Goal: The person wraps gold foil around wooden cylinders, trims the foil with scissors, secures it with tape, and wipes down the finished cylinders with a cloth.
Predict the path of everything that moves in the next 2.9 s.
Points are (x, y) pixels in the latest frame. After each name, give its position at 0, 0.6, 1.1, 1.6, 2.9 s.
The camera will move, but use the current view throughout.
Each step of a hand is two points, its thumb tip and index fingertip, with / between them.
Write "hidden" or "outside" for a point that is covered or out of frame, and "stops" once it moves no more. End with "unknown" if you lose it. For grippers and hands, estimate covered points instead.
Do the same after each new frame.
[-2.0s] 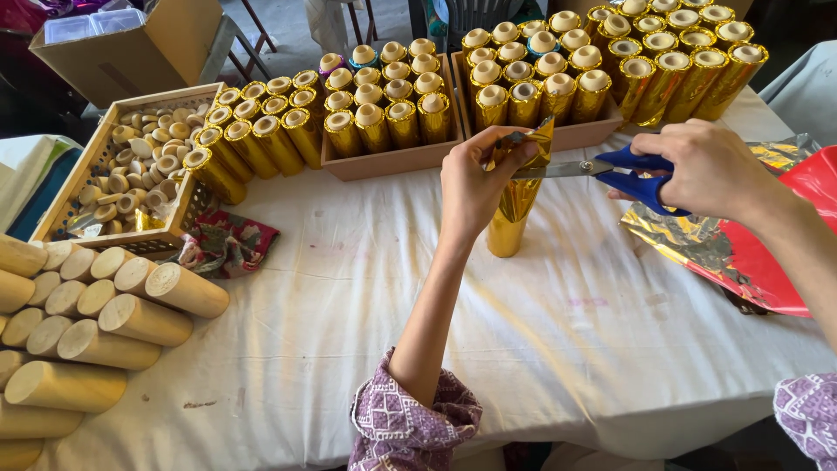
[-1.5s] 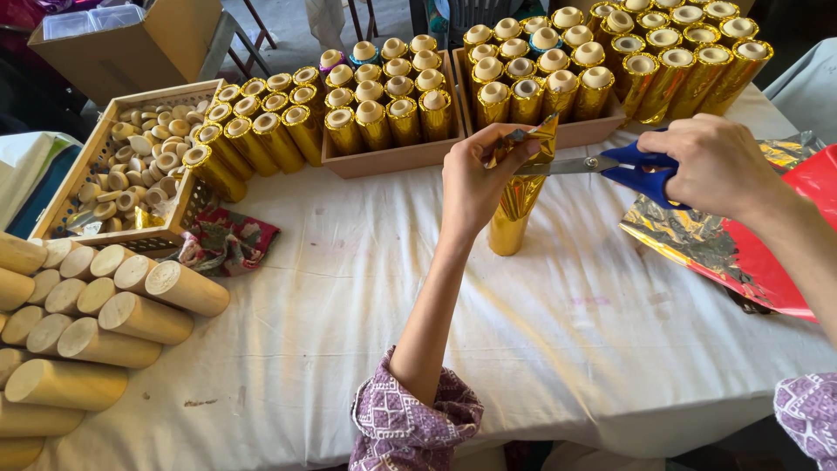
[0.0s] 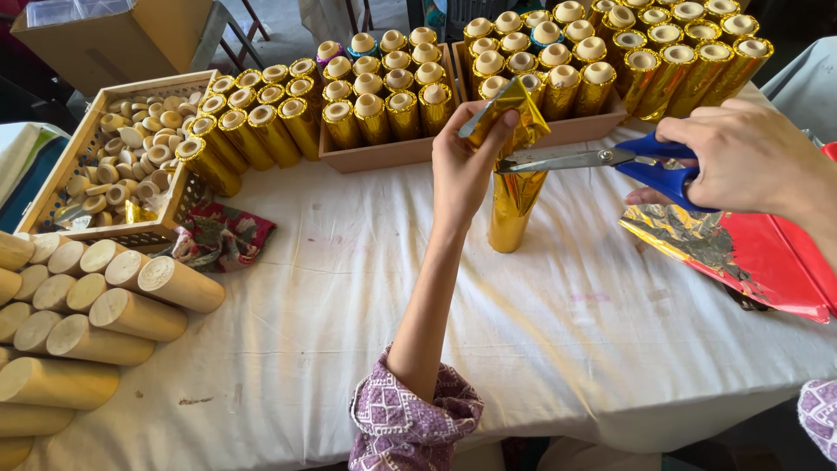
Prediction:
blue-handled scissors: (612, 158) (605, 154) (605, 152) (603, 213) (610, 244)
gold foil scrap: (507, 115) (506, 115) (507, 116) (433, 103) (325, 272)
left hand: (511, 116)/(508, 112) (511, 115)/(509, 113) (512, 115)/(509, 112) (428, 97)/(426, 78) (312, 279)/(318, 269)
right hand: (674, 173)/(667, 149) (626, 184)/(664, 144) (682, 152)/(662, 138) (606, 236)/(625, 225) (539, 201)/(571, 167)

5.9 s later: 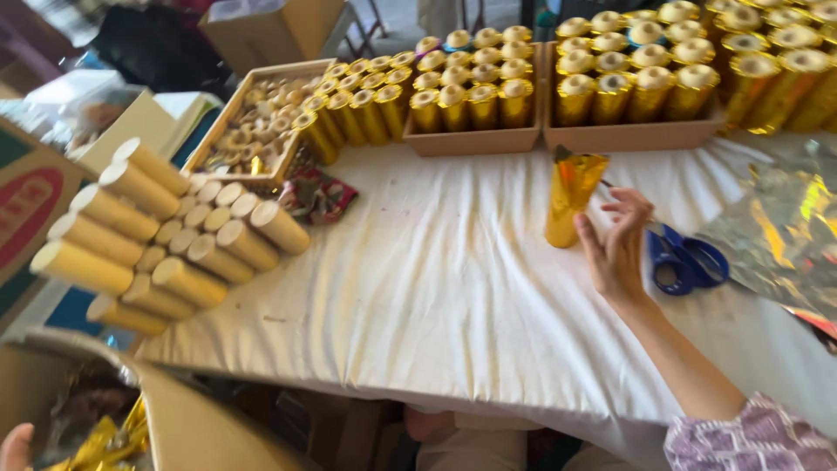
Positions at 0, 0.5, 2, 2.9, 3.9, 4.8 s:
gold foil-wrapped cylinder: (570, 201) (570, 201) (564, 216) (568, 211) (569, 216) (570, 222)
right hand: (576, 219)/(612, 191) (620, 194)/(623, 182) (581, 196)/(594, 189) (577, 199)/(580, 192) stops

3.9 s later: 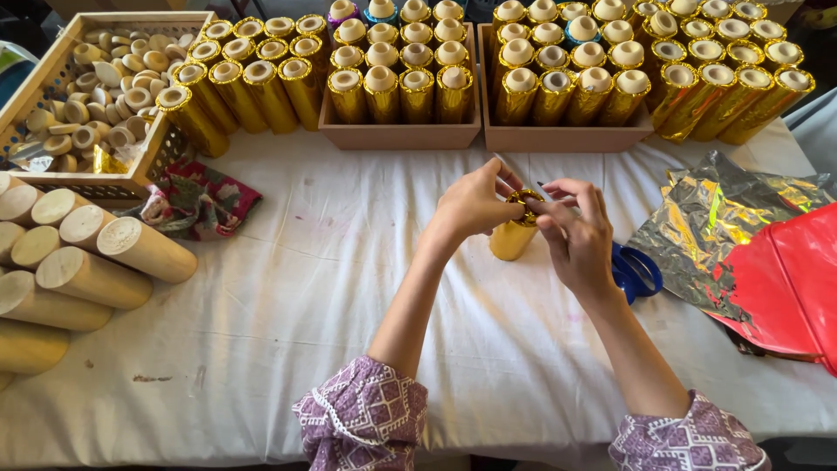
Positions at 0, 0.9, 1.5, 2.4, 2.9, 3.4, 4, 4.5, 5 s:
left hand: (520, 208)/(509, 185) (522, 210)/(513, 189) (519, 211)/(514, 185) (523, 214)/(520, 194) (405, 132)/(390, 126) (111, 148)/(102, 151) (127, 175)/(118, 167) (123, 181)/(126, 167) (133, 177)/(131, 174)
right hand: (535, 215)/(530, 196) (531, 219)/(533, 203) (535, 228)/(547, 213) (510, 250)/(531, 226) (531, 258)/(547, 221) (516, 266)/(548, 220) (510, 262)/(547, 231) (503, 293)/(505, 250) (302, 286)/(309, 284)

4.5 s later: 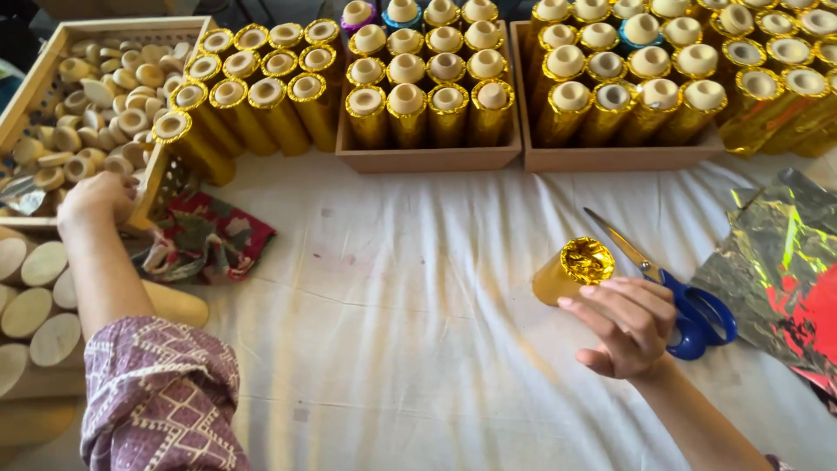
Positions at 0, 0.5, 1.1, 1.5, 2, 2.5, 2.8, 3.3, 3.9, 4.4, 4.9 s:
small wooden ring cap: hidden hidden hidden hidden hidden (523, 182) (569, 229) (571, 247) stops
left hand: (133, 200)/(136, 185) (143, 195)/(141, 191) (149, 200)/(149, 190) (152, 188)/(151, 183) (115, 74)/(98, 73) (505, 171)/(511, 151) (582, 223)/(571, 209) (582, 236)/(573, 222) (578, 238)/(559, 194) (572, 237)/(551, 196) (572, 237)/(553, 199)
right hand: (574, 356)/(570, 300) (322, 302)/(330, 300) (107, 225)/(109, 206) (151, 206)/(131, 201) outside (683, 313)/(642, 288) (631, 240)/(624, 238) (590, 234)/(593, 212) (591, 240)/(590, 208) (593, 237)/(580, 210) (590, 236)/(587, 208)

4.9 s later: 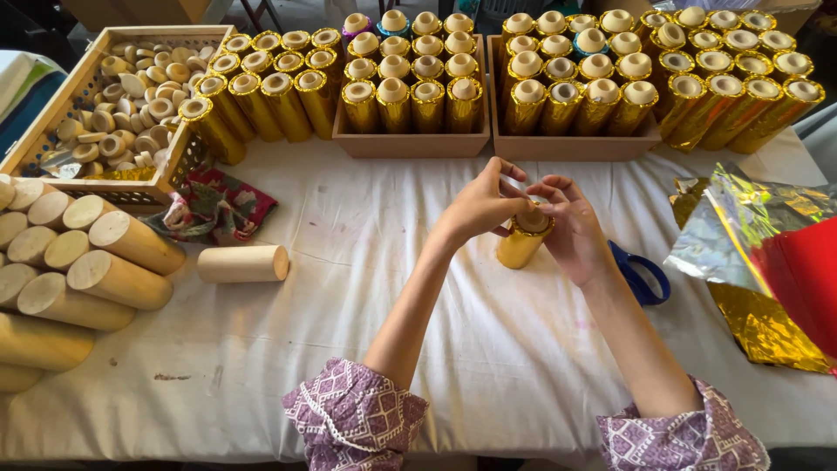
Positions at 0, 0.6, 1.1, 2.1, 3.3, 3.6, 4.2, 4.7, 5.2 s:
gold foil-wrapped cylinder: (523, 239) (523, 238) (518, 239) (518, 243) (312, 165) (291, 156) (263, 142) (248, 132) (234, 129)
small wooden ring cap: (532, 217) (532, 215) (529, 215) (526, 223) (303, 142) (279, 132) (249, 121) (234, 112) (216, 106)
left hand: (531, 206)/(518, 177) (532, 219)/(522, 179) (531, 226)/(521, 185) (518, 251)/(525, 207) (331, 189)/(278, 169) (314, 183)/(271, 179) (292, 179)/(283, 169) (294, 170)/(271, 159) (303, 115)/(280, 92)
right hand: (547, 206)/(545, 182) (546, 208)/(539, 190) (543, 218)/(531, 195) (595, 185)/(555, 188) (577, 184)/(545, 192) (572, 187)/(543, 193) (549, 200)/(533, 202) (544, 201)/(532, 200) (536, 195)/(526, 193)

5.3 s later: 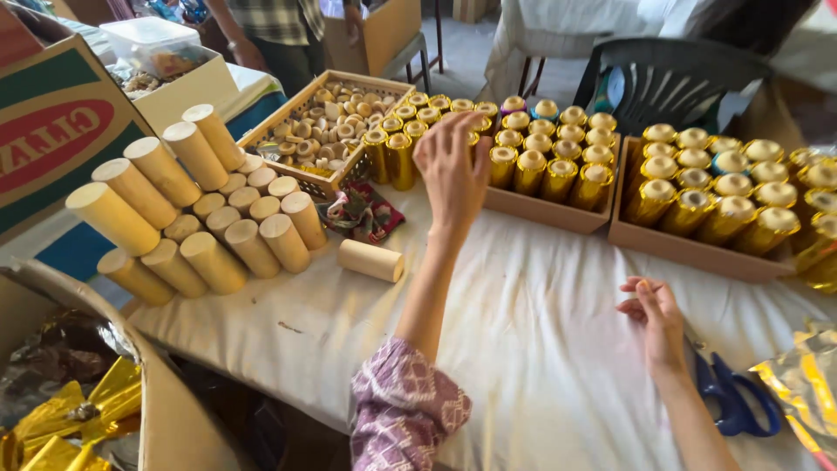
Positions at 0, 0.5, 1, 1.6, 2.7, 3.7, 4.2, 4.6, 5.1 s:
bare wooden cylinder: (371, 260) (385, 267) (547, 304) (553, 302) (581, 326) (590, 329) (592, 331) (588, 338) (591, 339)
red floral cloth: (362, 213) (362, 213) (362, 213) (367, 205) (690, 289) (602, 312) (607, 306) (619, 311) (592, 314)
left hand: (484, 148)/(475, 121) (407, 282)/(420, 256) (559, 317)/(535, 256) (382, 220)/(379, 211) (573, 347)/(550, 282) (566, 343)/(553, 287) (575, 344)/(559, 287) (575, 357)/(567, 316) (574, 355)/(568, 314)
right hand: (644, 284)/(633, 280) (643, 281)/(632, 277) (645, 280)/(629, 279) (647, 278)/(634, 280) (717, 293)/(697, 277) (585, 309)/(600, 296) (588, 304)/(607, 301) (606, 307)/(615, 308) (571, 313)/(596, 304)

